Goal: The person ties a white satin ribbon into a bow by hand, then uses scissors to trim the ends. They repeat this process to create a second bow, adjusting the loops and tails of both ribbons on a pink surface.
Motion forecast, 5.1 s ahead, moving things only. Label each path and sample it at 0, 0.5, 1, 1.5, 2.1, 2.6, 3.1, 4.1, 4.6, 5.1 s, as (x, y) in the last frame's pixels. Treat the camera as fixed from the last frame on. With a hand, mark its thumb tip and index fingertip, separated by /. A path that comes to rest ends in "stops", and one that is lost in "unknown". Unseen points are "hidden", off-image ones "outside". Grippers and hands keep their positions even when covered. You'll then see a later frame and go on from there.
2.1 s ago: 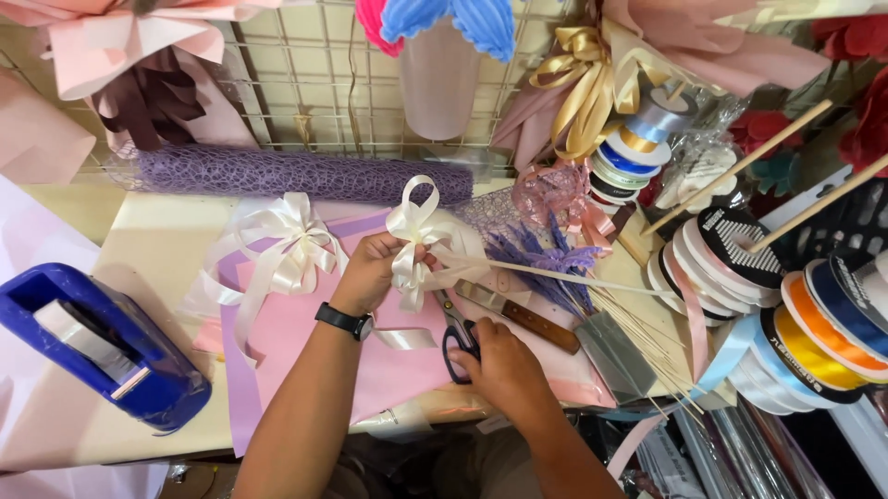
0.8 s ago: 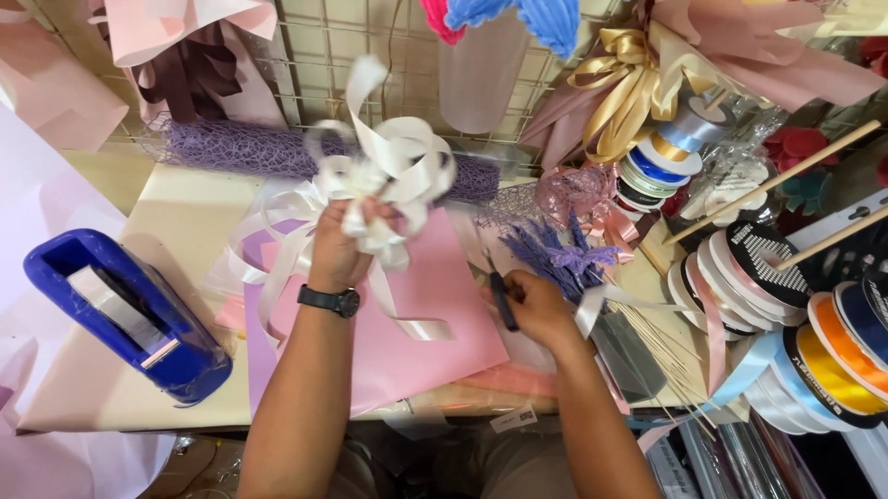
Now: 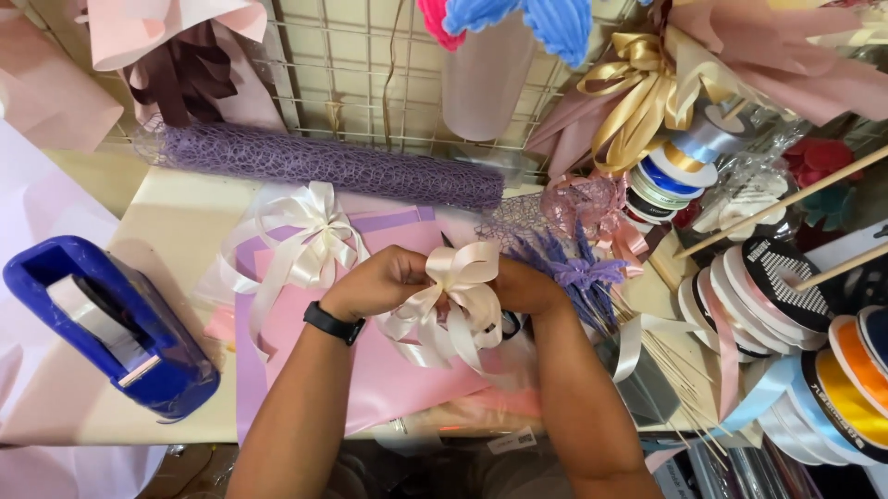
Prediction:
white satin ribbon bow: (454, 291) (449, 289) (465, 297) (476, 307) (476, 303) (467, 325) (486, 323) (479, 285) (477, 292) (487, 299)
left hand: (445, 297)/(456, 291) (445, 287)/(456, 280) (457, 303)/(469, 292) (466, 298)/(486, 292) (445, 290)/(468, 285) (456, 323)/(471, 323) (463, 306)/(482, 300) (448, 271)/(465, 267) (467, 282)/(468, 289) (471, 293)/(480, 290)
right hand: (459, 304)/(446, 280) (473, 273)/(449, 272) (452, 255)/(447, 263) (456, 243)/(454, 255) (517, 217)/(519, 227) (523, 225)/(526, 233) (520, 211)/(524, 206) (468, 248)/(465, 240) (457, 268)/(443, 256) (469, 248)/(455, 237)

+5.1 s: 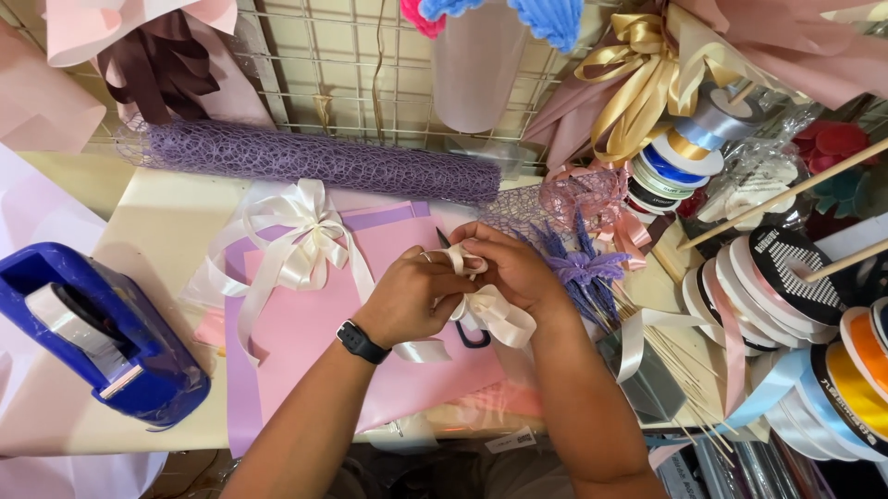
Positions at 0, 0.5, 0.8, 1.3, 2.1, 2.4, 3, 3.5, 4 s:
white satin ribbon bow: (483, 299) (468, 284) (473, 284) (468, 276) (449, 284) (449, 279) (430, 271) (408, 278) (455, 241)
left hand: (465, 294)/(475, 291) (442, 279)/(450, 280) (443, 281)/(457, 276) (438, 269)/(457, 259) (424, 275)/(447, 233) (414, 237)/(427, 226) (398, 212)/(409, 228) (387, 207)/(392, 230) (381, 203)/(409, 202)
right hand: (464, 246)/(449, 235) (487, 256)/(474, 242) (534, 212)/(522, 204) (587, 210)/(592, 213) (456, 280)/(442, 254) (459, 274)/(453, 255) (438, 265)/(434, 273) (417, 274)/(420, 287) (454, 231)/(456, 218)

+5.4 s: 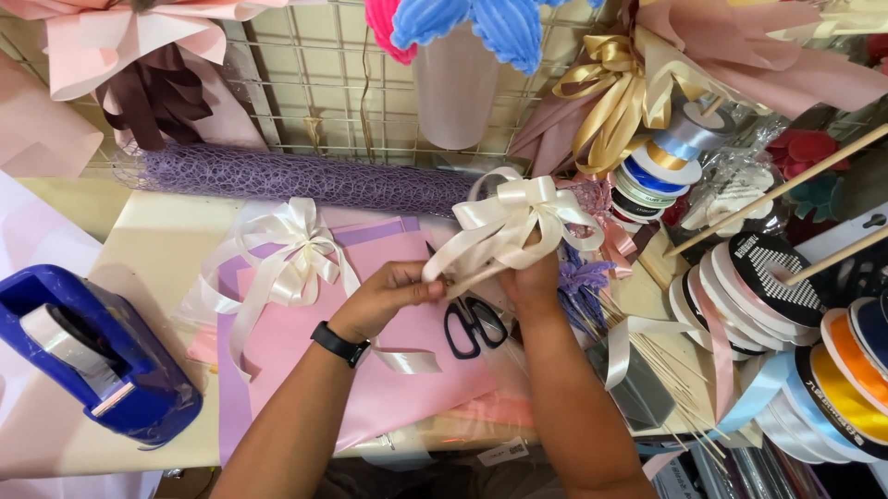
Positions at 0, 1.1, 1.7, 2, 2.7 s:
white satin ribbon bow: (516, 222) (471, 237) (480, 232) (498, 219) (499, 231)
left hand: (445, 287)/(442, 295) (452, 270)/(431, 253) (414, 263)/(415, 285) (427, 317)/(435, 324) (409, 251)/(402, 201)
right hand: (511, 215)/(497, 216) (477, 233)/(463, 237) (489, 221)/(481, 219) (500, 222)/(497, 218) (500, 231)/(497, 222)

